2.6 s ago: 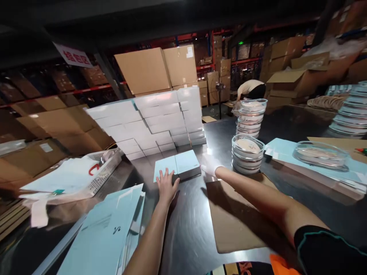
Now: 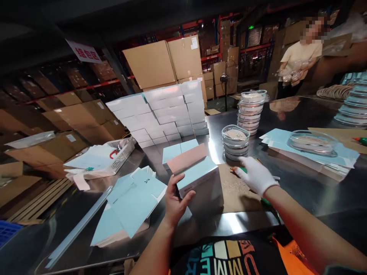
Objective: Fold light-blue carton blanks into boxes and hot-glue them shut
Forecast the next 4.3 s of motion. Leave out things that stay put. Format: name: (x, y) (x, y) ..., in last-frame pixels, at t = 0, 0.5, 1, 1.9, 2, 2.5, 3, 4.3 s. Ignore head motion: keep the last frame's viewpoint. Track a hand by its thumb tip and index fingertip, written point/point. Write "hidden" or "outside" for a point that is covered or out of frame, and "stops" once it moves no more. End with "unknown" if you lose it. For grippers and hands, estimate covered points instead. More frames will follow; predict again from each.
light-blue carton blank / box: (199, 183) (202, 187) (208, 187) (209, 194) (211, 194) (215, 194) (211, 197) (198, 173)
green hot glue gun: (257, 183) (267, 161) (226, 185) (250, 180) (252, 180) (252, 176) stops
clear plastic product trays: (236, 136) (236, 136) (236, 136) (236, 136) (236, 136) (236, 136) (236, 136) (234, 148)
left hand: (192, 190)/(183, 178) (187, 183)/(181, 172) (208, 187)/(199, 175) (192, 182)/(188, 171) (194, 182)/(191, 171) (202, 191)/(193, 174) (200, 194)/(204, 187) (194, 190)/(182, 175)
right hand: (235, 170)/(235, 165) (262, 179)/(263, 172) (226, 194)/(227, 194) unknown

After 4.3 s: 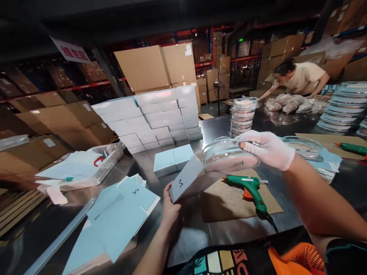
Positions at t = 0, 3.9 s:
light-blue carton blank / box: (192, 180) (212, 201)
left hand: (188, 199)/(174, 183) (199, 202)/(195, 188)

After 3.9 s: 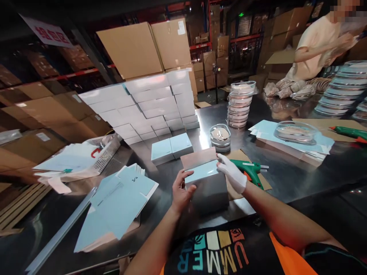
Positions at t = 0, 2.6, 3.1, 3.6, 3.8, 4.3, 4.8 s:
light-blue carton blank / box: (205, 182) (188, 136) stops
light-blue carton blank / box: (125, 200) (110, 195) (114, 196) (137, 184) (170, 174) (182, 174) (185, 188)
left hand: (195, 185)/(192, 174) (112, 220)/(124, 202) (102, 208)/(89, 213) (112, 192)/(109, 194) (160, 200)/(164, 190) (191, 187)/(164, 165) (179, 194)/(167, 181)

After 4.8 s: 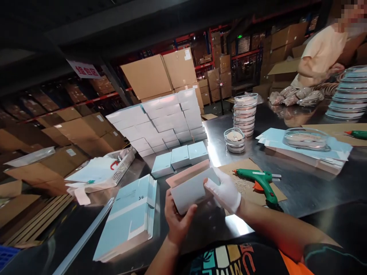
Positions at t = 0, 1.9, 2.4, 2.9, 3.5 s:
light-blue carton blank / box: (196, 195) (205, 188) (203, 185) (204, 189) (213, 193)
green hot glue gun: (259, 181) (223, 180) (239, 177) (250, 175) (252, 172)
left hand: (190, 202)/(179, 190) (204, 186)/(195, 174) (202, 185)/(192, 174) (188, 181)/(181, 173) (200, 193)/(198, 178)
right hand: (202, 180)/(201, 177) (220, 188)/(224, 192) unknown

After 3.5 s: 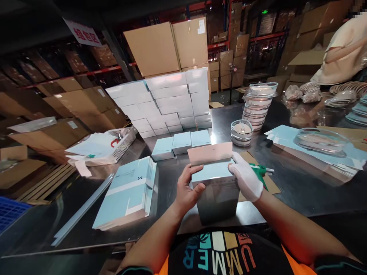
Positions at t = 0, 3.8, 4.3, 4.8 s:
light-blue carton blank / box: (215, 186) (181, 164) stops
smartphone: hidden hidden (90, 230) (163, 193)
right hand: (226, 163)/(218, 158) (204, 178)/(204, 175) (156, 201)/(162, 202) (167, 209)/(173, 203)

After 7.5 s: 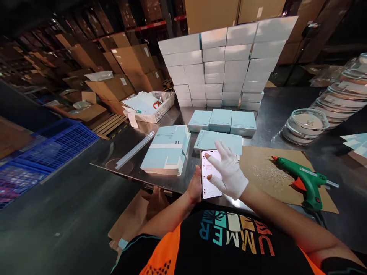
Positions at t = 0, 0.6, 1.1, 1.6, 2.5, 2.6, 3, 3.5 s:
smartphone: (211, 173) (204, 169) (204, 170) (202, 167) (204, 168) (204, 168) (197, 162) (196, 159)
left hand: (198, 162)/(218, 163) (187, 157)/(212, 159) (189, 157)/(213, 160) (187, 154)/(210, 154) (190, 156)/(210, 156) (190, 157)/(210, 155) (188, 155)/(203, 154) (202, 177)/(203, 154)
right hand: (207, 174)/(203, 156) (217, 176)/(211, 166) (215, 175)/(209, 161) (213, 182)/(209, 176) (212, 175)/(207, 162) (211, 174)/(206, 159) (217, 177)/(213, 162) (219, 174)/(217, 163)

